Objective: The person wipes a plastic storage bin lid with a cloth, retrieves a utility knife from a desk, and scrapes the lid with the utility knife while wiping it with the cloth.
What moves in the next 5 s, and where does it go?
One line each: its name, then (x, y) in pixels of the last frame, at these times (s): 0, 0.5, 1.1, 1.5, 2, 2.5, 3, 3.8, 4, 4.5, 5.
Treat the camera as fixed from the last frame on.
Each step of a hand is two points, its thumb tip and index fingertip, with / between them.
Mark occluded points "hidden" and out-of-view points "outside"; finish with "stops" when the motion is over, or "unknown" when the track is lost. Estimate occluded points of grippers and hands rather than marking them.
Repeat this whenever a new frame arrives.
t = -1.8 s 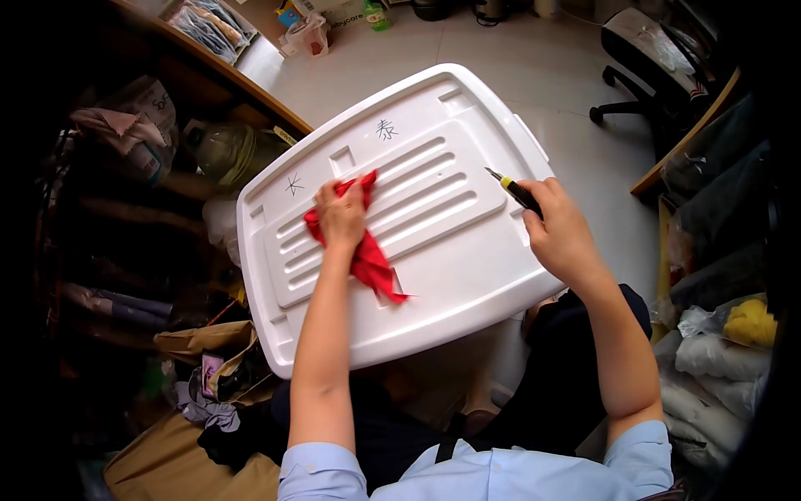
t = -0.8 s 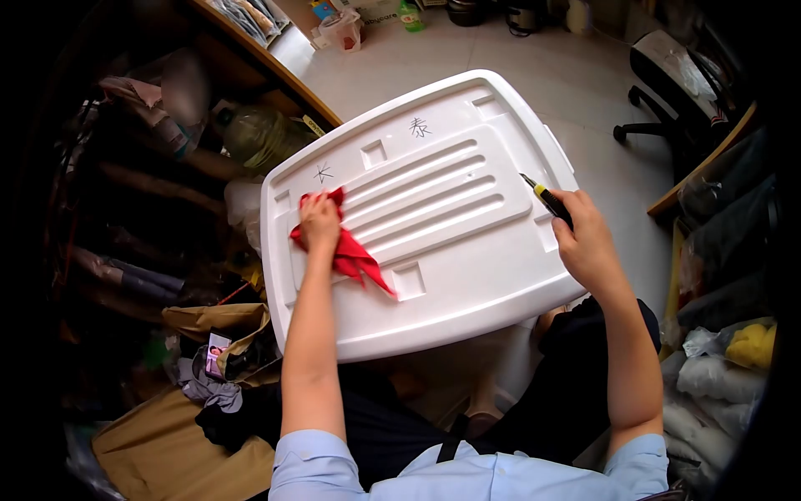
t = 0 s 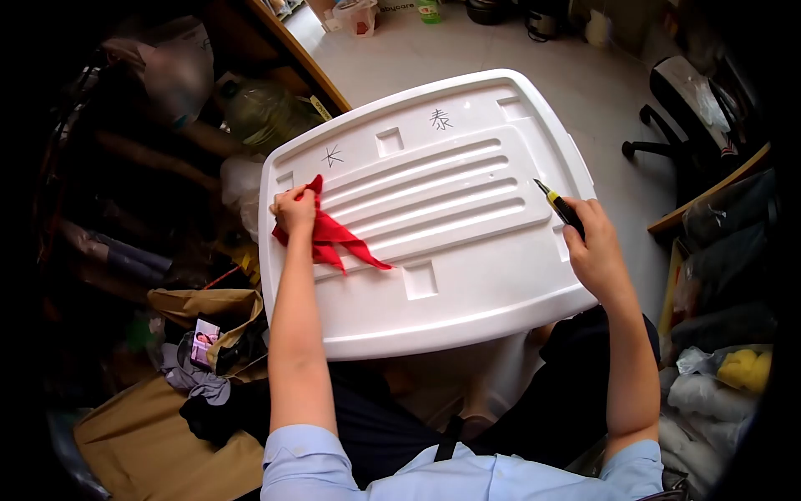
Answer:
red cloth: (325, 233) (383, 211) (346, 202) (406, 171) (456, 162) (465, 197) (481, 161) (486, 168) (489, 187) (460, 232) (419, 249)
black and yellow utility knife: (562, 208) (555, 204) (568, 195) (572, 190) (585, 187) (596, 192) (610, 195) (613, 192) (608, 190) (614, 198) (606, 199)
left hand: (310, 189)/(308, 186) (382, 157)/(384, 154) (372, 160)/(373, 157) (451, 138)/(452, 132) (524, 158)/(514, 130) (535, 188)/(533, 159) (541, 144)/(535, 129) (538, 148)/(535, 129) (553, 190)/(558, 171) (524, 253)/(537, 231) (480, 265)/(494, 241)
right hand: (572, 227)/(566, 205) (563, 222)/(560, 202) (578, 215)/(573, 193) (581, 212)/(576, 189) (593, 206)/(588, 186) (603, 211)/(598, 190) (616, 217)/(613, 196) (618, 214)/(616, 192) (614, 212)/(611, 190) (618, 217)/(616, 196) (609, 220)/(608, 201)

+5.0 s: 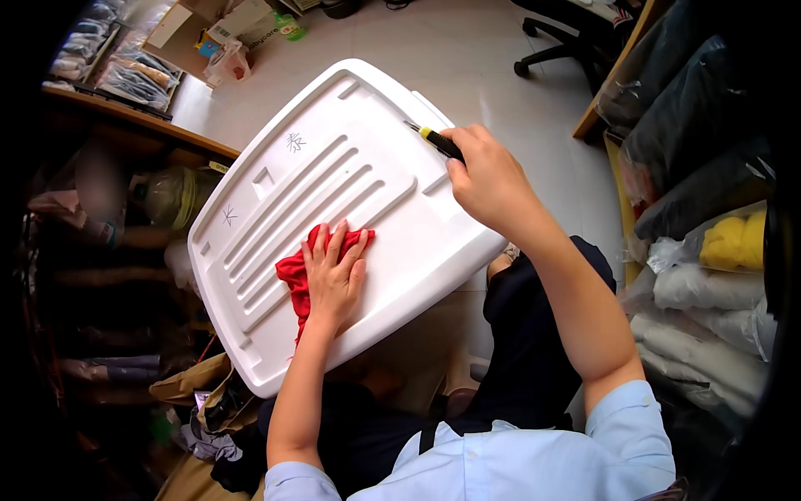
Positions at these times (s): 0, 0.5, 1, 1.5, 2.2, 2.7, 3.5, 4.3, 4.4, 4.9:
red cloth: (302, 271) (326, 253) (293, 283) (280, 295) (292, 308) (337, 304) (292, 319) (341, 265) (343, 263) (343, 271)
black and yellow utility knife: (441, 143) (431, 153) (430, 155) (399, 174) (410, 175) (401, 173) (457, 174) (484, 163) (482, 165) (467, 169)
left hand: (365, 259)/(369, 232) (397, 233)/(400, 205) (358, 266)/(359, 237) (331, 264)/(324, 238) (328, 306)/(311, 276) (349, 312)/(336, 291) (344, 323)/(345, 313) (404, 278)/(421, 265) (410, 273)/(429, 258) (406, 277)/(428, 261)
right hand: (452, 162)/(448, 142) (445, 172)/(442, 153) (446, 173)/(440, 153) (414, 189)/(406, 173) (423, 188)/(415, 170) (415, 187)/(409, 169) (463, 189)/(458, 169) (491, 181)/(486, 158) (492, 182)/(484, 159) (478, 185)/(471, 164)

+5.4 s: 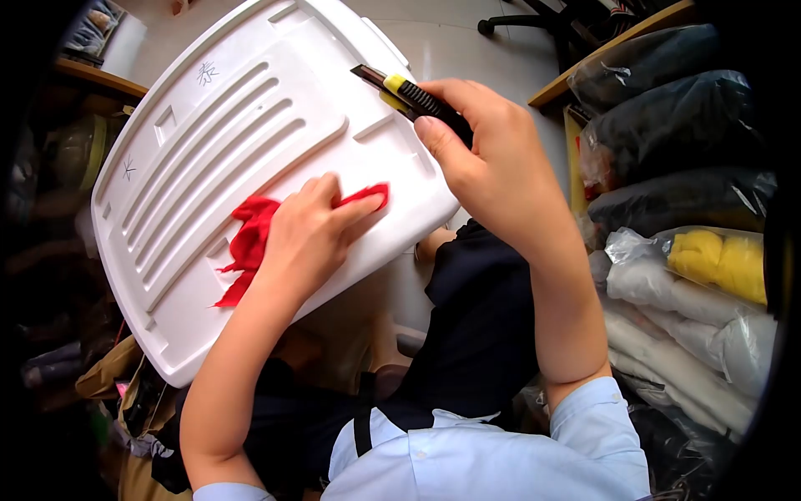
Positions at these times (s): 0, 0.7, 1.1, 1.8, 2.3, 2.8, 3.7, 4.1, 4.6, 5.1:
red cloth: (257, 237) (258, 242) (250, 257) (251, 225) (255, 227) (259, 253) (180, 327) (161, 347) (129, 299) (201, 313)
black and yellow utility knife: (417, 100) (414, 88) (399, 92) (401, 96) (410, 99) (406, 95) (416, 96) (391, 98) (377, 107) (342, 136)
left hand: (355, 220)/(380, 204) (358, 229)/(388, 212) (335, 243)/(369, 223) (336, 178)/(363, 152) (345, 188)/(371, 164) (350, 208)/(369, 179) (225, 300)/(214, 280) (180, 333)/(160, 327) (137, 305)/(123, 297) (236, 308)/(216, 272)
right hand: (432, 123)/(425, 101) (435, 109)/(429, 94) (406, 114)/(403, 99) (415, 120)/(410, 104) (432, 120)/(427, 105) (417, 119)/(410, 102) (371, 131)/(373, 103) (346, 141)/(347, 118) (327, 152)/(328, 130) (298, 184)/(296, 162)

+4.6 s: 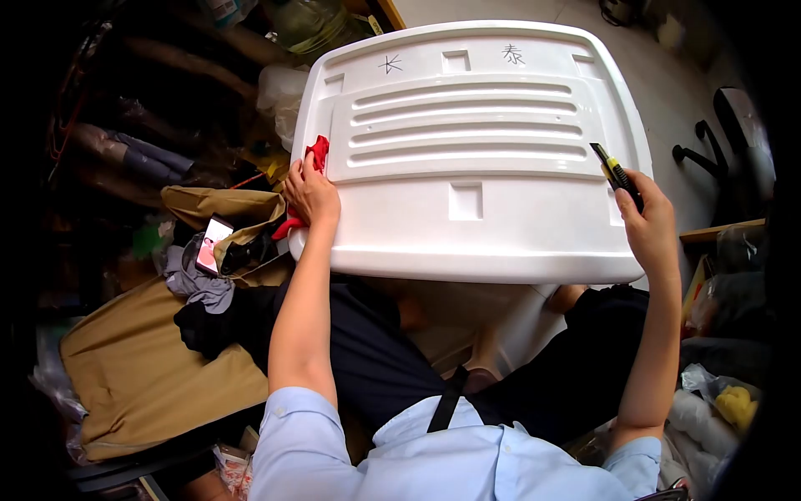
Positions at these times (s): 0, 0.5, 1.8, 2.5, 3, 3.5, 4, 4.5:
red cloth: (314, 160) (409, 220) (447, 304) (480, 236) (354, 223) (366, 213) (333, 172) (313, 70)
black and yellow utility knife: (619, 177) (586, 180) (597, 209) stops
left hand: (320, 171)/(310, 154) (448, 239)/(454, 201) (432, 298)/(418, 276) (326, 232)/(313, 216) (292, 229)/(296, 226) (305, 238)/(302, 230) (315, 234)/(299, 228) (314, 226)/(293, 215)
right hand: (620, 190)/(621, 177) (590, 193)/(590, 179) (522, 263)/(510, 221) (495, 237)/(491, 236) (327, 279)/(311, 245) (341, 260)/(328, 224) (320, 168)/(318, 162) (304, 61)/(305, 58)

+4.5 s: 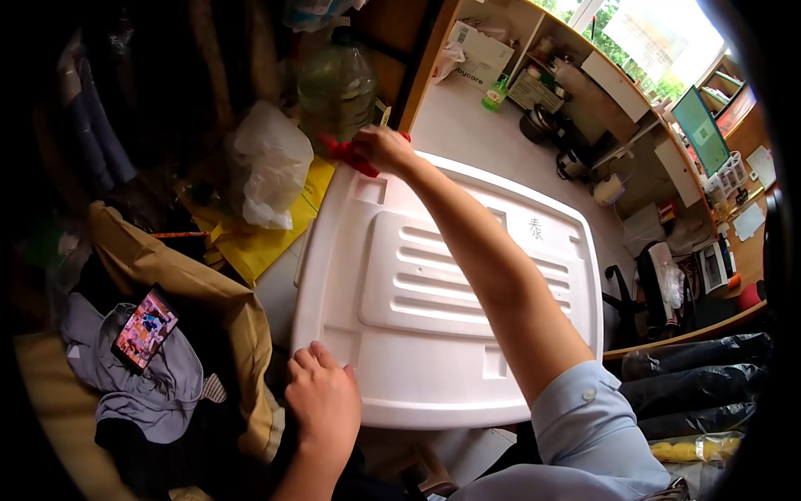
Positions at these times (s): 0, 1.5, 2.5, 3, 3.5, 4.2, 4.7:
red cloth: (357, 155) (579, 228) (591, 327) (591, 340) (593, 318) (592, 321) (585, 348)
left hand: (347, 372)/(313, 348) (342, 354)/(304, 343) (362, 367)/(325, 356) (365, 374)/(324, 362) (366, 373)/(326, 362) (362, 367)/(328, 361) (362, 365)/(328, 356)
right hand: (355, 138)/(355, 134) (587, 227)/(586, 225) (593, 349)/(597, 340) (594, 368)/(597, 360) (594, 331)/(600, 327) (594, 322)/(605, 310) (590, 346)/(600, 341)

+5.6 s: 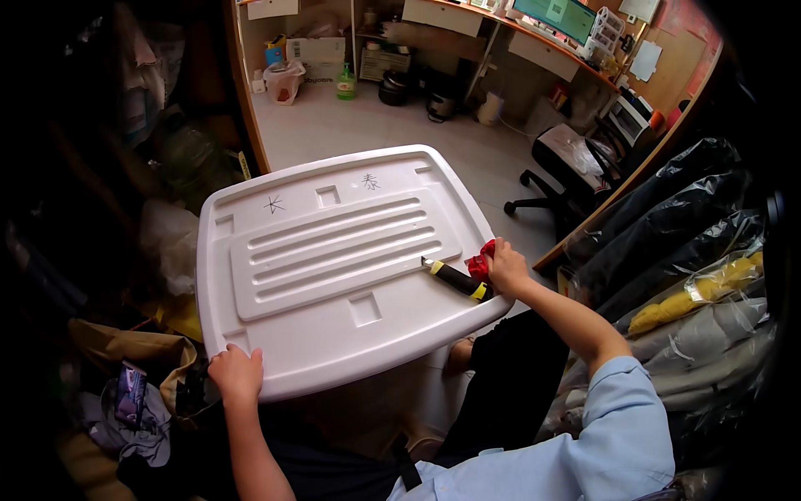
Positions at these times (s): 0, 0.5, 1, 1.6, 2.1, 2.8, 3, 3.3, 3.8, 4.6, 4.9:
red cloth: (483, 261) (482, 250) (492, 242) (492, 242) (492, 242) (492, 242) (492, 242) (492, 242) (492, 242) (492, 242) (483, 252)
left hand: (257, 354)/(234, 357) (250, 347)/(227, 347) (257, 330)/(238, 325) (257, 327)/(238, 314) (262, 322)/(244, 309) unknown
right hand: (485, 257)/(497, 247) (479, 246)/(485, 227) (386, 204)/(381, 192) (386, 184)/(380, 175) (388, 184)/(384, 177) (392, 182)/(387, 182) (393, 183)/(387, 184) (391, 184)/(385, 188) (398, 184)/(393, 186) (425, 200)/(418, 189) (487, 260)/(481, 246)

